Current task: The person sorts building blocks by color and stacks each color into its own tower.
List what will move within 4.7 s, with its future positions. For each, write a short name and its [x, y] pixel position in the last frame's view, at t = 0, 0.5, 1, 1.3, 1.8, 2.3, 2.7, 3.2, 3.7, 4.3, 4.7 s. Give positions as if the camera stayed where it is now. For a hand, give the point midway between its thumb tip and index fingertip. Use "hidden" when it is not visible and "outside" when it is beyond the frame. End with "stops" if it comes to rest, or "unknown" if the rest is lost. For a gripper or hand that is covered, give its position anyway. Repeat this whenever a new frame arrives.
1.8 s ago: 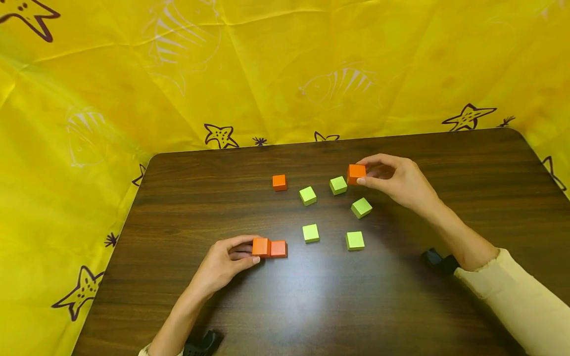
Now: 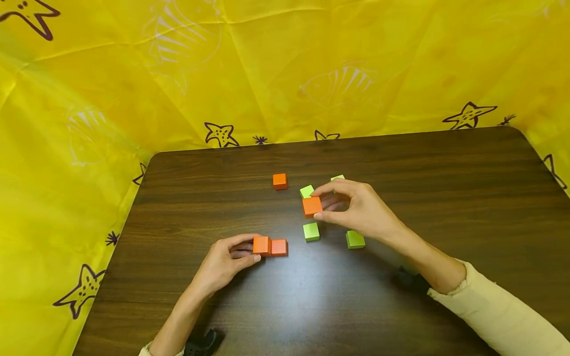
orange cube: [312, 207] [300, 215] [292, 225] [286, 229] [280, 238] [277, 242] stops
right hand: [312, 209] [298, 217] [290, 228] [285, 234] [279, 243] [274, 246] [274, 248] [274, 248] [273, 249] [274, 229] [274, 215]

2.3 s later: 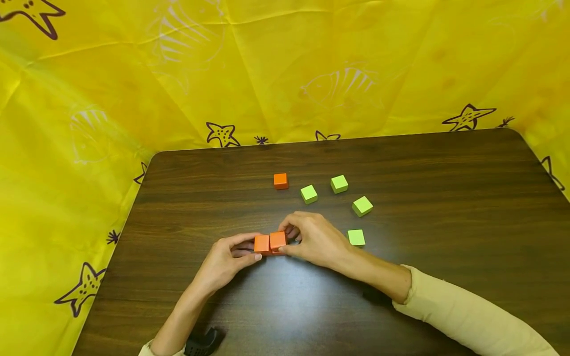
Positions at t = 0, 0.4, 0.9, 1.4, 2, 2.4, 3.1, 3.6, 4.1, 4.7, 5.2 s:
right hand: [276, 246] [275, 247] [275, 247] [274, 248] [275, 229] [276, 214] [279, 183] [274, 172] [275, 172] [277, 180] [275, 180]

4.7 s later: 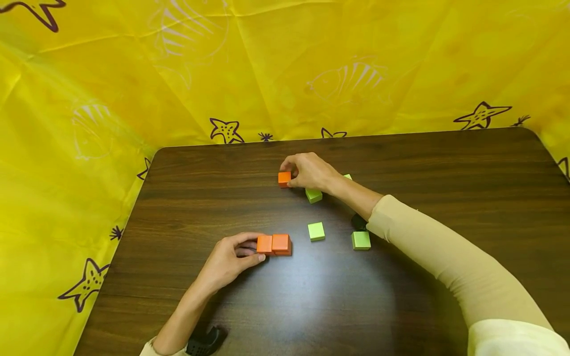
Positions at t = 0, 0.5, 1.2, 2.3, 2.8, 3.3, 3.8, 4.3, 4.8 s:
orange cube: [284, 179] [283, 179] [279, 178] [278, 182] [282, 191] [282, 205] [274, 226] [272, 238] [271, 242]
right hand: [281, 178] [279, 179] [276, 176] [275, 181] [279, 192] [278, 207] [271, 228] [269, 240] [269, 245]

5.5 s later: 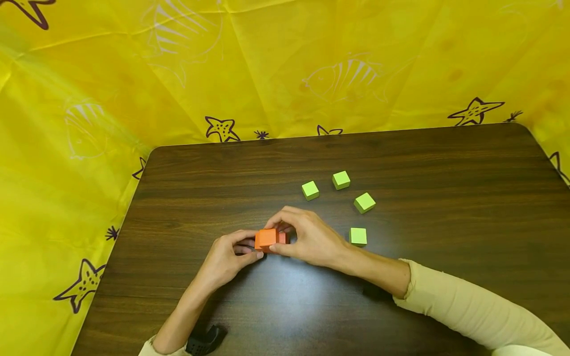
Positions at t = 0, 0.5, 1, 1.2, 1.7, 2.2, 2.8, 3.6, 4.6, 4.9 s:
light green cube: [313, 228] [313, 228] [313, 228] [313, 228] [313, 228] [313, 228] [313, 228] [313, 228] [307, 211] [306, 209]
left hand: [259, 247] [259, 245] [262, 242] [266, 240] [289, 228] [299, 225] [299, 215] [297, 217] [297, 211] [296, 210]
right hand: [264, 243] [264, 242] [291, 223] [297, 220] [317, 216] [321, 220] [317, 220] [313, 227] [308, 214] [307, 211]

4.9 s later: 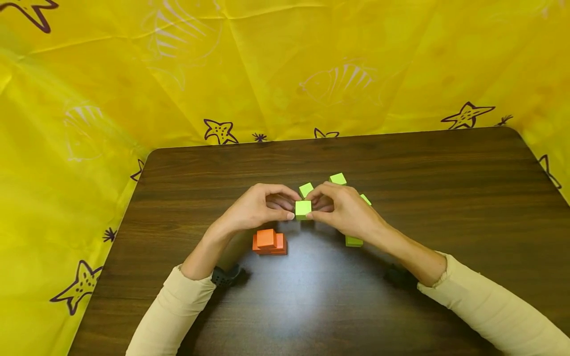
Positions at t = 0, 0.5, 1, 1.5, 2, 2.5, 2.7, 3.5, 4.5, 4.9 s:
light green cube: [303, 210] [306, 205] [314, 206] [330, 220] [338, 230] [337, 236] [337, 238] [332, 238] [328, 241] [328, 242]
left hand: [293, 210] [297, 207] [303, 207] [318, 221] [328, 232] [328, 239] [328, 240] [325, 240] stops
right hand: [305, 212] [307, 208] [316, 209] [332, 224] [341, 234] [339, 239] [338, 241] [334, 241] [330, 244] [329, 242]

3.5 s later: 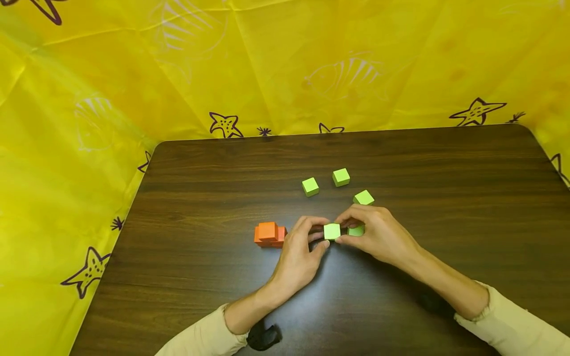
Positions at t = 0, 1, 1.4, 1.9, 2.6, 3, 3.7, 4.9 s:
right hand: [336, 236] [331, 239] [331, 237] [335, 236] [348, 231] [358, 226] stops

